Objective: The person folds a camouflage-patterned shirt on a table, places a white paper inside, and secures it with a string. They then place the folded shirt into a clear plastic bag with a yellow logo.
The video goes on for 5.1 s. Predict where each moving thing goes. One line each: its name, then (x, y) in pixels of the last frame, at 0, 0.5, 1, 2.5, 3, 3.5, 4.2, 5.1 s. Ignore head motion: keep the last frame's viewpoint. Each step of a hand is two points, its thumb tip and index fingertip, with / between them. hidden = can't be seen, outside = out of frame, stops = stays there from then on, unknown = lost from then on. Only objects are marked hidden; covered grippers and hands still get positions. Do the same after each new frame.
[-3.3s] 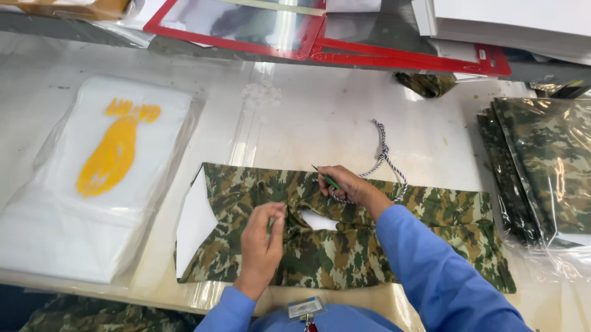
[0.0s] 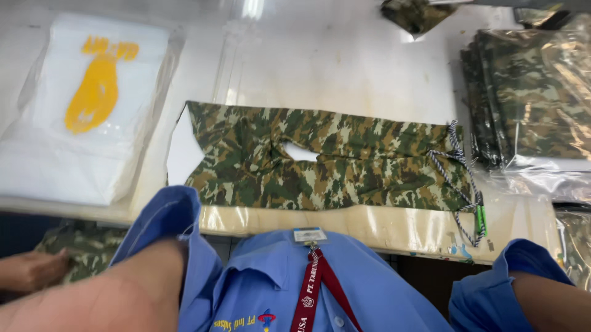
green thread snips with striped cord: (480, 218) (495, 212) (505, 217) hidden hidden hidden hidden hidden

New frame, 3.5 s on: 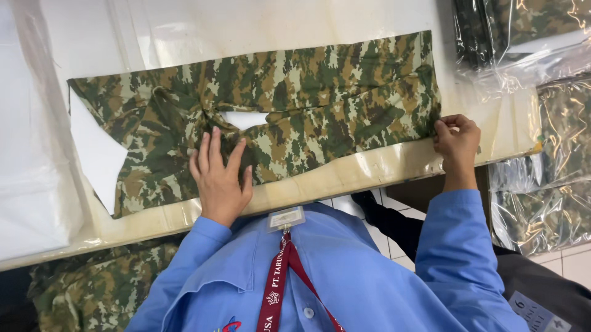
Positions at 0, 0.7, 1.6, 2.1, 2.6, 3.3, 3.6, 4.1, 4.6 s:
camouflage shirt: (259, 120) (269, 118) (277, 117) (266, 117) (258, 111) (273, 95) (282, 100) (280, 89) (261, 118)
left hand: (246, 173)/(243, 147) (230, 178)/(223, 150) (135, 160)/(95, 127) (122, 152)/(98, 128) (116, 160)/(67, 126) (111, 150)/(62, 127) (126, 149)/(130, 145) (114, 152)/(92, 147) (110, 155)/(66, 144)
right hand: (444, 126)/(444, 129) (433, 98)/(436, 88) (160, 88)/(155, 81) (168, 80)/(146, 67) (140, 139)/(125, 132) (143, 144)/(137, 136) (133, 135)/(132, 134) (125, 124)/(126, 122) outside

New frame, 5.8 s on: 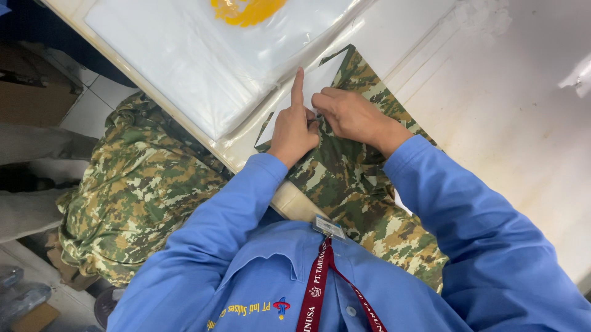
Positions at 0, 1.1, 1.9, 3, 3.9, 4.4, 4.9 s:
camouflage shirt: (379, 189) (382, 209) (430, 225) (367, 176) (443, 184) (455, 203) (454, 202)
small clear plastic clip: (312, 111) hidden (357, 148) hidden hidden hidden hidden
left hand: (316, 131)/(298, 77) (312, 131)/(307, 78) (418, 246)/(445, 236) (266, 101)/(299, 117) (351, 271)/(366, 247) (366, 187)/(359, 174) (353, 187)/(355, 171)
right hand: (324, 113)/(320, 116) (331, 125)/(326, 128) (530, 331)/outside (319, 131)/(354, 76) (424, 191)/(432, 147) (435, 261)/(434, 264) (445, 256)/(443, 253)

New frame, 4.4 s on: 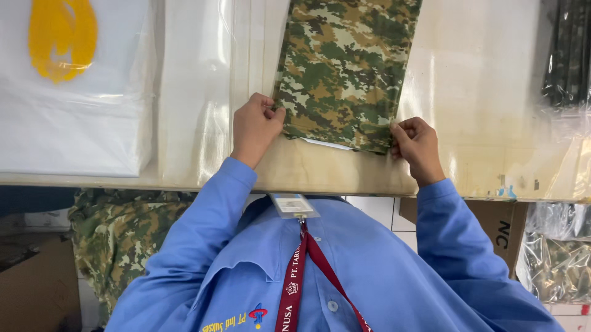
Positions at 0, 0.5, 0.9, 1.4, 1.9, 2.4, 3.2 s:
camouflage shirt: (347, 66) (348, 67) (350, 65) (353, 68) (339, 73) (331, 87) (331, 87)
clear plastic bag with yellow logo: (69, 65) (69, 65) (69, 65) (69, 65) (69, 65) (69, 65) (29, 65)
left hand: (283, 116)/(271, 112) (276, 125)/(266, 111) (276, 132)/(271, 116) (291, 161)/(297, 145) (300, 171)/(297, 158) (261, 186)/(259, 173) (71, 148)/(73, 142)
right hand: (394, 129)/(398, 132) (400, 118)/(397, 117) (382, 139)/(398, 122) (393, 152)/(398, 142) (389, 151)/(393, 149) (260, 173)/(253, 173) outside

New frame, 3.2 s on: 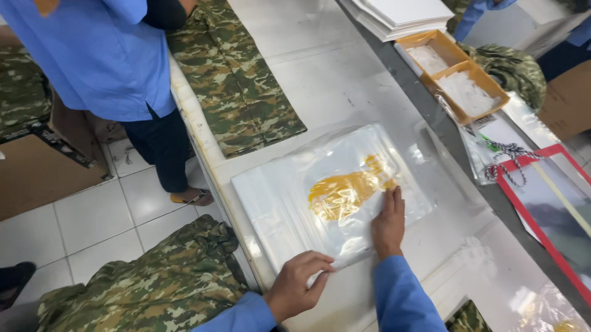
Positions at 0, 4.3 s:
clear plastic bag with yellow logo: (332, 198) outside
left hand: (329, 277)/(335, 277) outside
right hand: (389, 219)/(392, 194) outside

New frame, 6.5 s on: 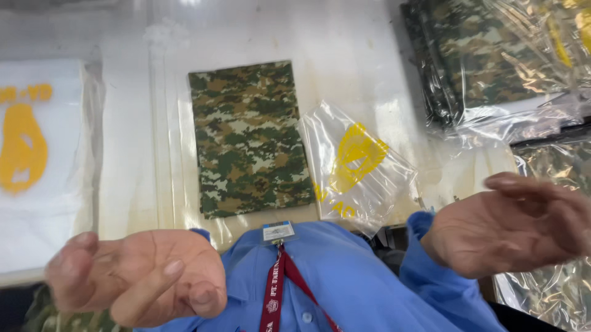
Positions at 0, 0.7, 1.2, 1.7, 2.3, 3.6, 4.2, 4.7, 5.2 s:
clear plastic bag with yellow logo: (358, 166) (358, 166) (358, 166) (358, 166) (384, 138) (274, 161) (245, 189) (217, 192) (148, 230)
left hand: (191, 304)/(170, 274) (209, 243)/(204, 220) (199, 298)/(189, 276) (210, 318)/(202, 291) (289, 253)/(293, 225) (205, 176)/(170, 127) (148, 205)/(102, 180) (190, 246)/(183, 224) (187, 229)/(180, 194)
right hand: (533, 254)/(559, 212) (383, 132)/(381, 129) (386, 138)/(383, 136) (382, 145)/(384, 140) (407, 141)/(405, 136) (413, 162)/(415, 149) (359, 173)/(369, 171) (326, 163)/(329, 164) (225, 198)/(228, 190)

